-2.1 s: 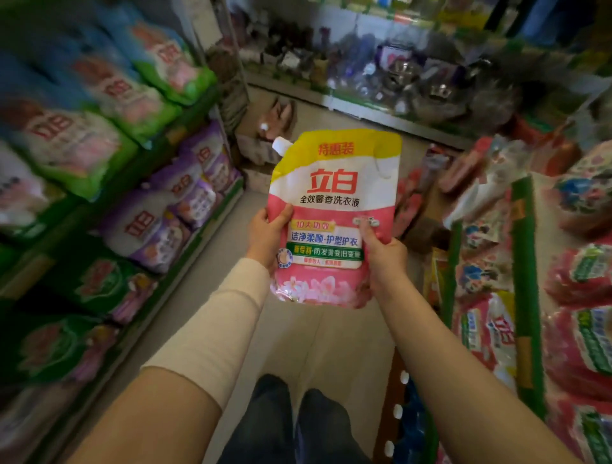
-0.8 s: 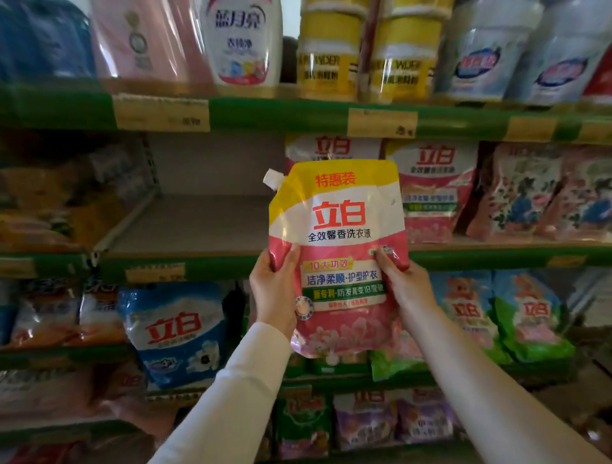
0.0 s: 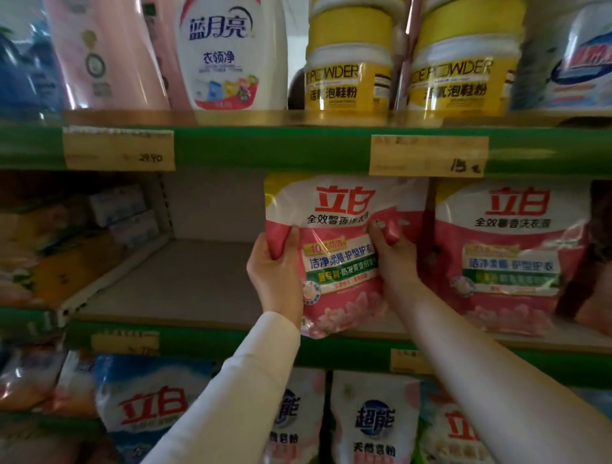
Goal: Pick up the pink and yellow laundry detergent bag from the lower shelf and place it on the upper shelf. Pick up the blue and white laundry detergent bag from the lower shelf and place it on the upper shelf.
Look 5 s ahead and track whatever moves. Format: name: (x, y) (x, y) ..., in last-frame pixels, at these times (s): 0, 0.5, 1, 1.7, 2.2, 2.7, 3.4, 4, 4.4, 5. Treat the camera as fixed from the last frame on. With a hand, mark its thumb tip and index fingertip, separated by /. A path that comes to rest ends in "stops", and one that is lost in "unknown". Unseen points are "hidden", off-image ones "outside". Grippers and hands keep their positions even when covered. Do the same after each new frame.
pink and yellow detergent bag: (337, 247) (342, 245) (342, 244) (369, 244) (373, 248) (376, 249) (366, 249) hidden hidden hidden
left hand: (298, 228)/(297, 237) (303, 230)/(303, 244) (306, 234)/(304, 244) (327, 240)/(322, 237) (330, 244)/(323, 240) (324, 249)/(310, 245) (375, 392)/(376, 392) outside unknown
right hand: (365, 220)/(364, 231) (366, 221)/(365, 233) (373, 221)/(374, 225) (423, 237)/(418, 245) (431, 238)/(424, 250) (439, 253)/(449, 263) (510, 449)/outside unknown

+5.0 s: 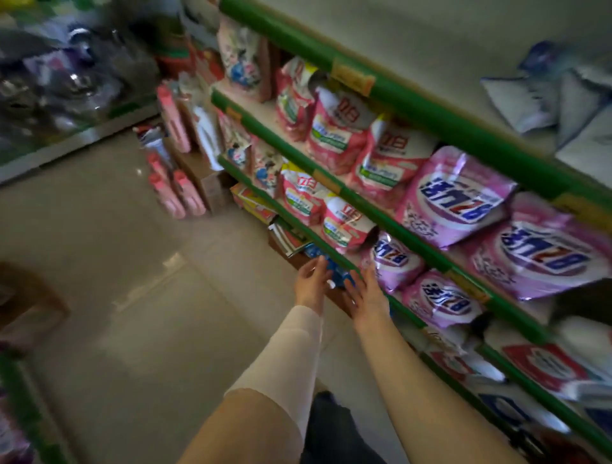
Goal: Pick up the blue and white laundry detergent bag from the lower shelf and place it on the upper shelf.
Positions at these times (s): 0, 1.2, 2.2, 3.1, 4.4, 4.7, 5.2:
blue and white detergent pouch: (550, 59) (550, 59) (600, 67) (601, 31) (393, 53) (279, 97) outside
left hand: (326, 260)/(324, 261) (588, 41)/(586, 48) outside/(543, 36) (577, 35)/(571, 41) (393, 49)/(385, 54) (276, 95)/(268, 105) outside
right hand: (365, 264)/(354, 268) outside outside outside (404, 42)/(404, 42) (298, 81)/(295, 75) outside/(1, 391)

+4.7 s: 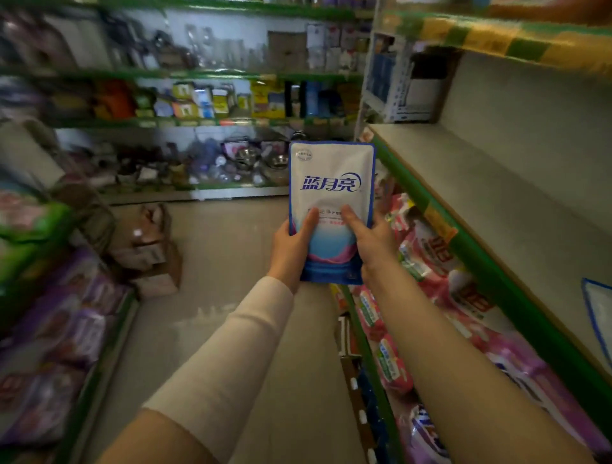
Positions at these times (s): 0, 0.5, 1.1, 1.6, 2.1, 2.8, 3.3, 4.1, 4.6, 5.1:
blue and white detergent pouch: (331, 212) (45, 301) outside hidden hidden hidden hidden hidden hidden hidden
left hand: (317, 210)/(316, 214) (28, 304)/(43, 304) outside unknown
right hand: (340, 207)/(346, 203) (60, 289)/(73, 284) outside unknown

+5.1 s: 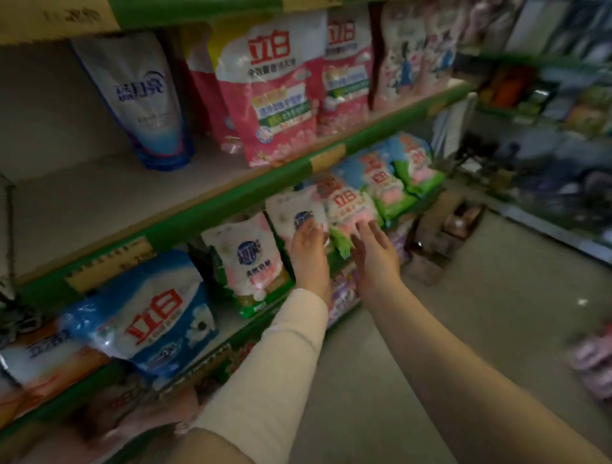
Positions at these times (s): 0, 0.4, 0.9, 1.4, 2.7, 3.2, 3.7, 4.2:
left hand: (319, 225)/(313, 220) (458, 373)/(451, 364) outside unknown
right hand: (356, 223)/(362, 222) (507, 402)/(506, 399) outside unknown

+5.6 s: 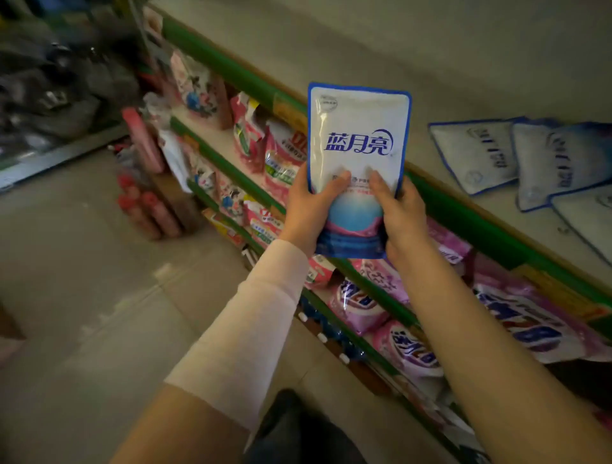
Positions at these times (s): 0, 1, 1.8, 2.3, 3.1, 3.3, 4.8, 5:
blue and white detergent pouch: (356, 172) (204, 318) outside outside hidden hidden hidden hidden
left hand: (348, 176)/(333, 162) (198, 332)/(184, 329) outside unknown
right hand: (365, 174)/(372, 168) (214, 314)/(213, 302) outside outside unknown

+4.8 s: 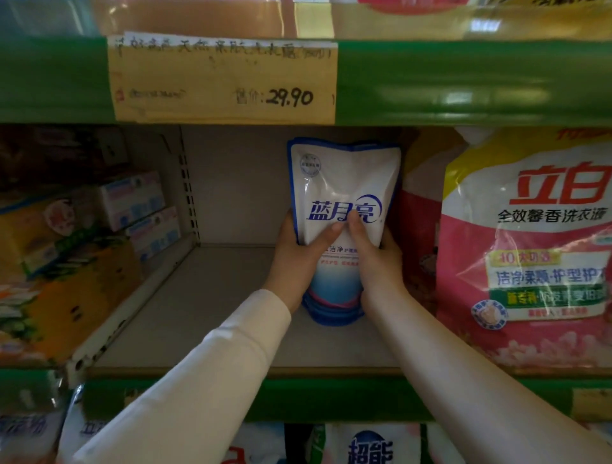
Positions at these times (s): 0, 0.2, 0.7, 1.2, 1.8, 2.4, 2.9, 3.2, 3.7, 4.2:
left hand: (339, 227)/(325, 206) (339, 219)/(331, 206) (339, 217)/(333, 202) (331, 227)/(315, 210) (315, 285)/(308, 266) outside unknown
right hand: (348, 212)/(352, 210) (345, 207)/(351, 204) (345, 203)/(356, 197) (345, 210)/(367, 211) (392, 270)/(416, 280) unknown

